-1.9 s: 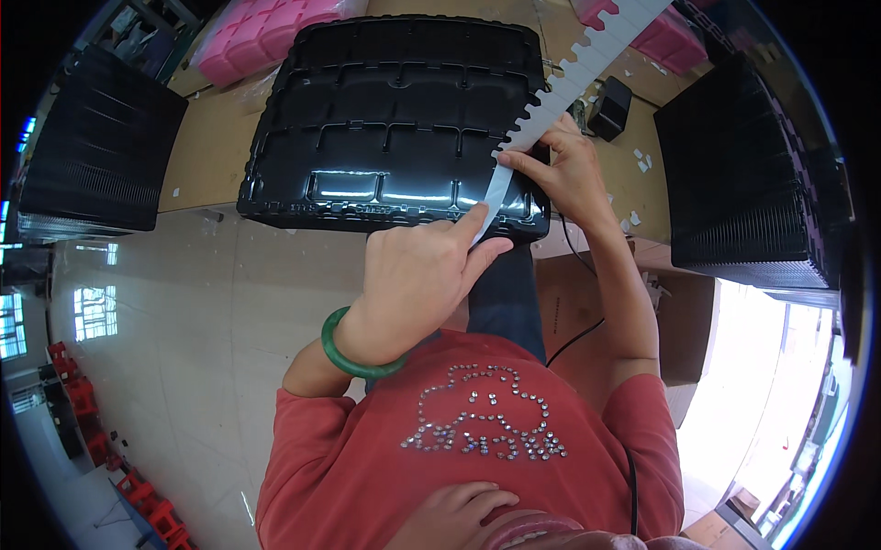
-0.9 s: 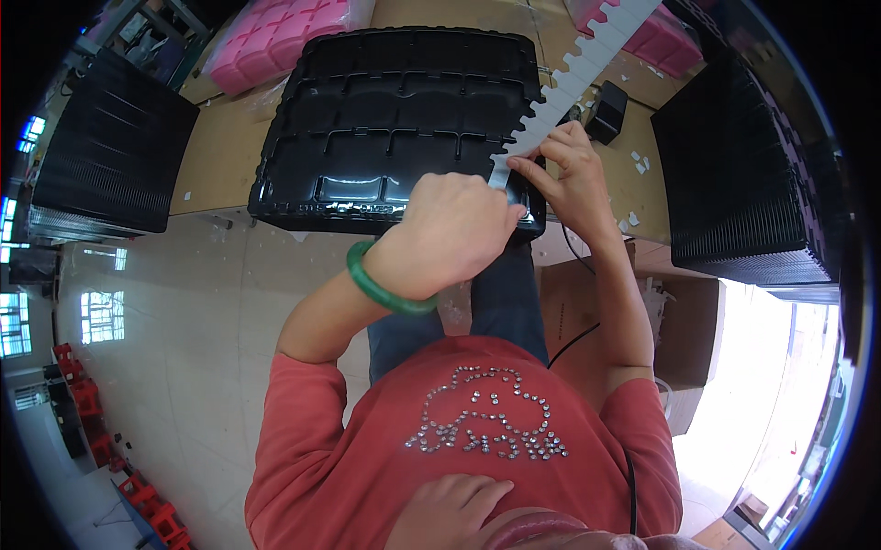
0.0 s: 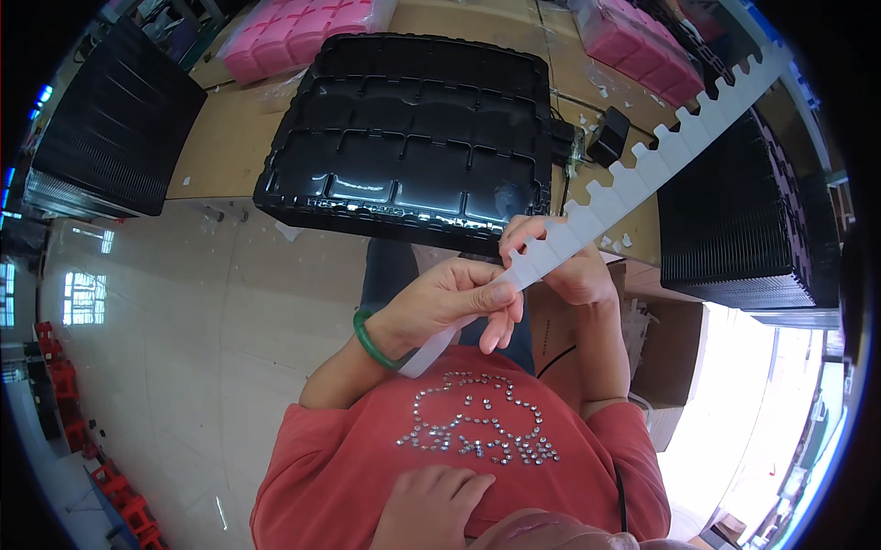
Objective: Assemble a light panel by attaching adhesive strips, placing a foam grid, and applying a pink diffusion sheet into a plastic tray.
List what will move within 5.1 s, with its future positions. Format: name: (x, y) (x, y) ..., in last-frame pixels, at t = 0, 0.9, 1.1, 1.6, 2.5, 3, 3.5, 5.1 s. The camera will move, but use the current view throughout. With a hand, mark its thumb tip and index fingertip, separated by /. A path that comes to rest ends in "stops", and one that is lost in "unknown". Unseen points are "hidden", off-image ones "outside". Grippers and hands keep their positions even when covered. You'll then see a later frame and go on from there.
white notched adhesive strip: (619, 197) (663, 236) (660, 223) (667, 229) (658, 228) (631, 212) (614, 227) (518, 264)
small white adhesive tab: hidden (521, 74) (513, 75) (514, 76) (545, 95) (651, 339) hidden hidden
left hand: (505, 288)/(513, 320) (515, 327)/(531, 327) (512, 324)/(526, 324) (516, 320)/(528, 324) (510, 320)/(524, 325) (513, 307)/(528, 327) (490, 309)/(491, 347) (418, 339)/(442, 360)
right hand: (526, 260)/(504, 243) (528, 68)/(533, 71) (518, 68)/(523, 67) (518, 68)/(522, 65) (556, 94)/(556, 95) (662, 331)/(663, 331) (505, 271)/(485, 269) (285, 163)/(289, 155)

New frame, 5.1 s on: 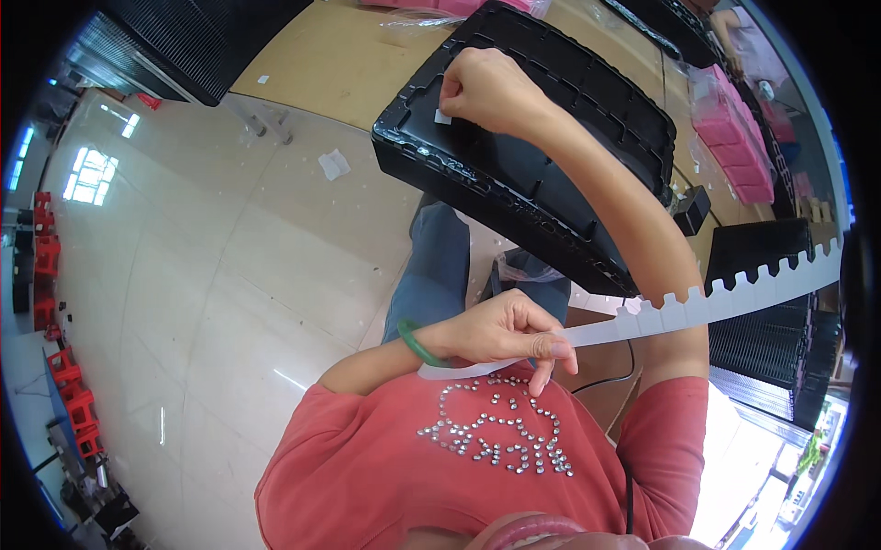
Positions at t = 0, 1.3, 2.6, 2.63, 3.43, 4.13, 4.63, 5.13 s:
white notched adhesive strip: (674, 316) (696, 309) (694, 276) (691, 267) (699, 247) (707, 267) (704, 269) (704, 277)
small white adhesive tab: hidden hidden hidden hidden hidden (557, 44) (502, 28) (504, 31)
left hand: (564, 350)/(568, 374) (585, 341)/(582, 367) (558, 318)/(565, 337) (556, 309)/(563, 331) (568, 292)/(574, 328) (553, 316)/(556, 349) (547, 310)/(549, 342) (545, 316)/(549, 350)
right hand: (447, 106)/(451, 100) (691, 348)/(688, 341) (636, 155)/(632, 165) (636, 146)/(633, 158) (700, 356)/(700, 349) (570, 44)/(568, 42) (505, 25)/(505, 20) (506, 27)/(515, 26)

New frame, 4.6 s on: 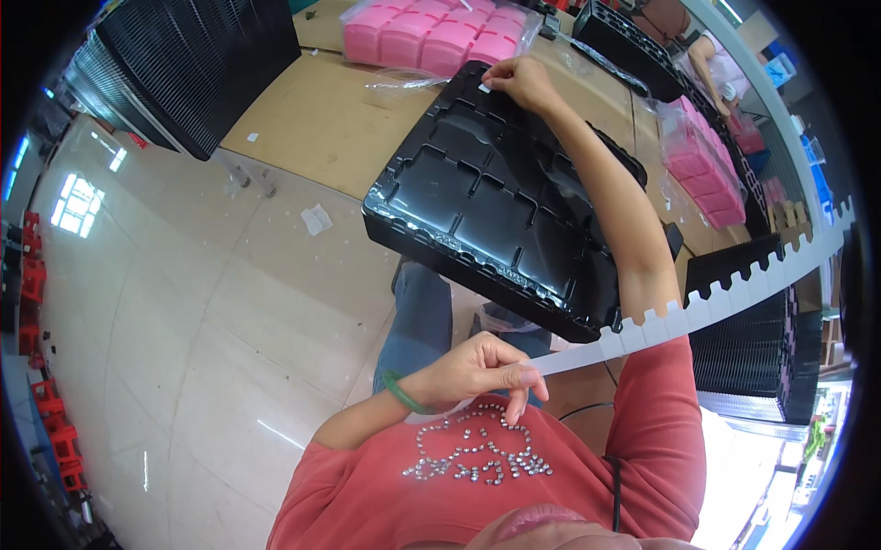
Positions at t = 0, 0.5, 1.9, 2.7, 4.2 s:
white notched adhesive strip: (677, 323) (667, 341) (726, 312) (729, 305) (753, 350)
small white adhesive tab: (485, 88) (486, 90) (703, 381) hidden hidden
left hand: (536, 374)/(539, 400) (534, 379)/(539, 407) (580, 375)/(590, 373) (598, 369)/(601, 370) (684, 378)/(685, 357)
right hand: (488, 85)/(487, 79) (488, 87)/(496, 84) (703, 381)/(702, 379) (672, 375)/(679, 354) (696, 434)/(690, 430)

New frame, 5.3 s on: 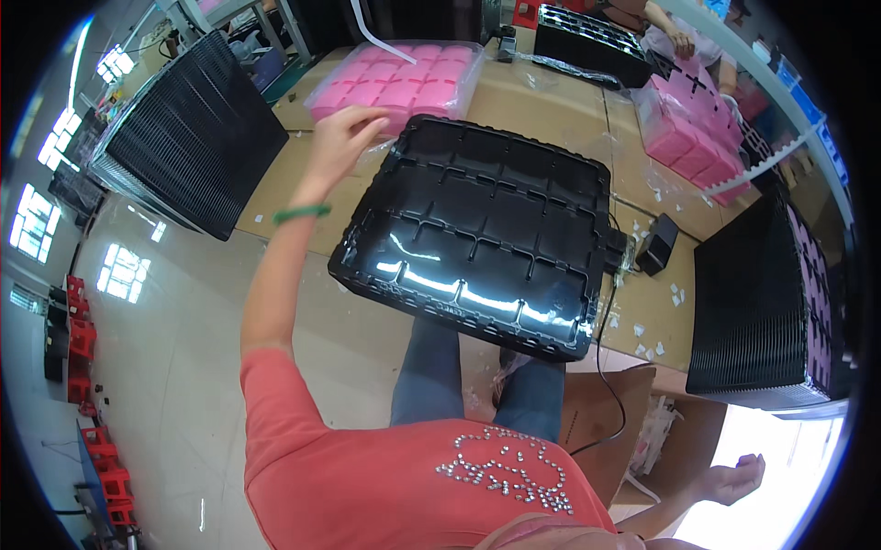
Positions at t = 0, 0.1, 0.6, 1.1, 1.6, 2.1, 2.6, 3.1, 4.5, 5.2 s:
pink foam sheet with cross cutouts: (402, 76) (402, 76) (402, 76) (402, 76) (397, 69) (404, 71) (454, 85) (542, 75) (512, 196) (506, 215)
left hand: (383, 124)/(388, 116) (403, 107)/(406, 100) (418, 103)/(418, 96) (435, 96)/(432, 93) (420, 99)/(422, 95) (423, 53)/(421, 53) (497, 42)/(488, 30) (493, 46)/outside (385, 207)/(420, 190) (384, 230)/(410, 212)
right hand: (755, 467)/(754, 455) (743, 442)/(744, 427) (740, 373)/(734, 359) (736, 387)/(727, 375) (707, 346)/(694, 341) (659, 276)/(656, 276) (504, 35)/(511, 25) (647, 50)/(653, 46) (599, 308)/(596, 295) (590, 310)/(590, 300)

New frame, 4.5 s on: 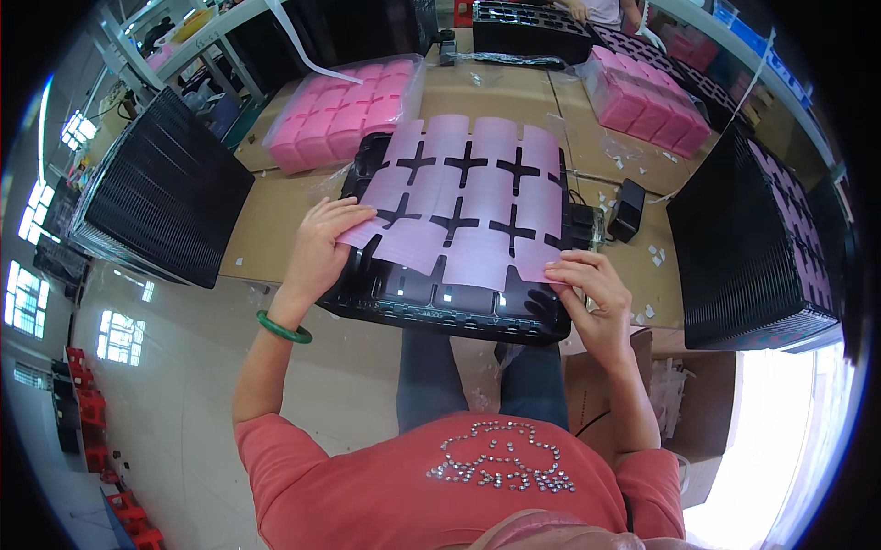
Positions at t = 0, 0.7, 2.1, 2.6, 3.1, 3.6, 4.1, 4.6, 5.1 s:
pink foam sheet with cross cutouts: (461, 197) (457, 221) (460, 229) (453, 233) (450, 233) (448, 231) (435, 227) (428, 235) (427, 233)
left hand: (339, 235)/(368, 212) (343, 257)/(363, 235) (341, 261)/(351, 246) (339, 267)/(348, 248) (341, 265)/(350, 249) (337, 274)/(346, 259) (330, 275)/(338, 259) (332, 277)/(337, 262) (324, 276)/(329, 264)
right hand: (562, 288)/(555, 276) (557, 292)/(553, 281) (554, 307)/(548, 296) (552, 293)/(550, 279) (556, 296)/(553, 285) (561, 301)/(558, 291) (556, 303)/(551, 292) (555, 307)/(552, 296) (555, 314)/(552, 304)

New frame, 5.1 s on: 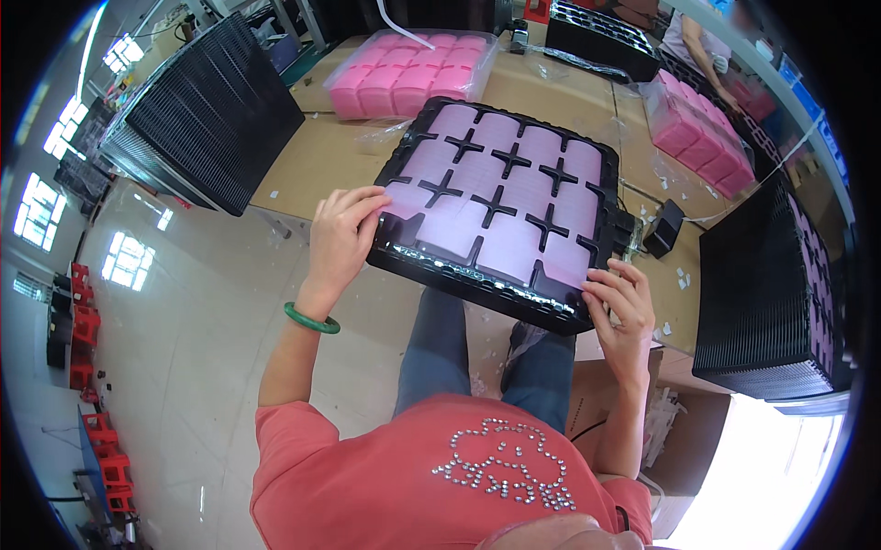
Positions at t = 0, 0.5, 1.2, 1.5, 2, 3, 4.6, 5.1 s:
black plastic tray: (496, 206) (496, 206) (496, 206) (496, 206) (496, 206) (496, 206) (516, 205) (681, 199)
pink foam sheet with cross cutouts: (498, 187) (496, 195) (498, 196) (505, 197) (499, 200) (505, 200) (530, 193) (722, 205)
left hand: (378, 212)/(386, 203) (372, 221)/(388, 201) (428, 133)/(444, 131) (476, 138)/(493, 135) (439, 136)/(454, 136) (441, 143)/(452, 134) (394, 182)/(399, 183) (493, 133)/(503, 120)
right hand: (593, 297)/(593, 285) (601, 305)/(602, 295) (547, 156)/(528, 146) (552, 158)/(535, 153) (605, 186)/(590, 175) (604, 210)/(592, 199) (618, 279)/(626, 265) (776, 350)/(777, 317)

